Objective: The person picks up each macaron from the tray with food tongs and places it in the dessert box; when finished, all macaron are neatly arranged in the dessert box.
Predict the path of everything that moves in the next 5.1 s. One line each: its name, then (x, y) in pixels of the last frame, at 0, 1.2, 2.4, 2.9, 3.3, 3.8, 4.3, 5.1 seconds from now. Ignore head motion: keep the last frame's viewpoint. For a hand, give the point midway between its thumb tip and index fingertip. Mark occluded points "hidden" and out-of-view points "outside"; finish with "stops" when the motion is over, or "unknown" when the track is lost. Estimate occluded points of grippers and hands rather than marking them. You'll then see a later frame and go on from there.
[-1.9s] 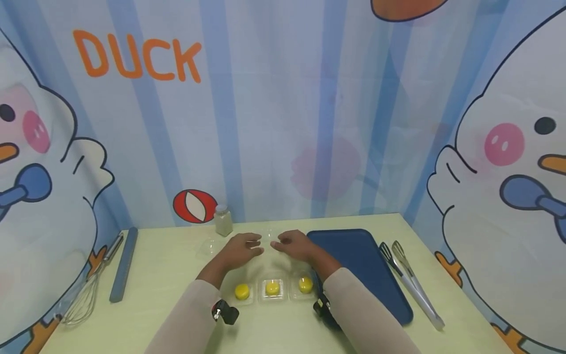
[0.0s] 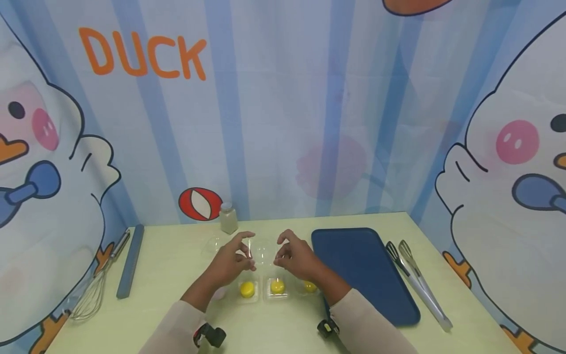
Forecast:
clear plastic dome lid: (264, 252) (257, 256) (250, 274) (247, 282) stops
left hand: (256, 242) (251, 251) (249, 267) (246, 274) (245, 276) stops
right hand: (275, 246) (265, 248) (257, 265) (255, 273) (255, 276) stops

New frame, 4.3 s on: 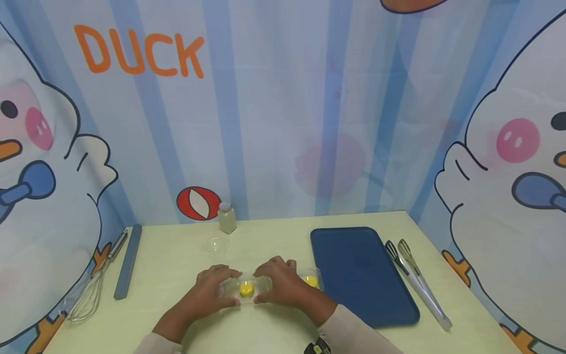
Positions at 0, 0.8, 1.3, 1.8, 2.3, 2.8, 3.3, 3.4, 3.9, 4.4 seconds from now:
left hand: (244, 279) (245, 279) (243, 275) (236, 261) (226, 249) (222, 244) (220, 242) stops
right hand: (256, 279) (257, 280) (254, 277) (250, 269) (245, 258) (240, 252) (237, 250) (236, 249) (233, 249) (229, 250)

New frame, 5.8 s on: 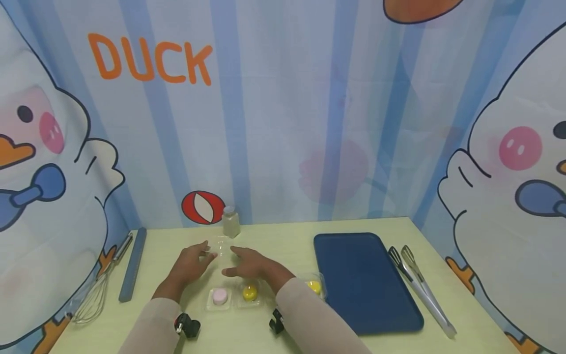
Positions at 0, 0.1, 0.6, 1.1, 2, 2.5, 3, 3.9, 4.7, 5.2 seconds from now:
clear plastic dome lid: (219, 248) (220, 248) (221, 247) (225, 251) (224, 261) (222, 264) (222, 274) (219, 284) (219, 291) (219, 292)
left hand: (217, 242) (216, 242) (216, 240) (219, 244) (215, 252) (215, 260) (216, 273) (217, 276) (217, 281) (217, 283)
right hand: (232, 253) (231, 253) (234, 247) (240, 241) (236, 252) (235, 257) (232, 265) (228, 274) (228, 282) (229, 284)

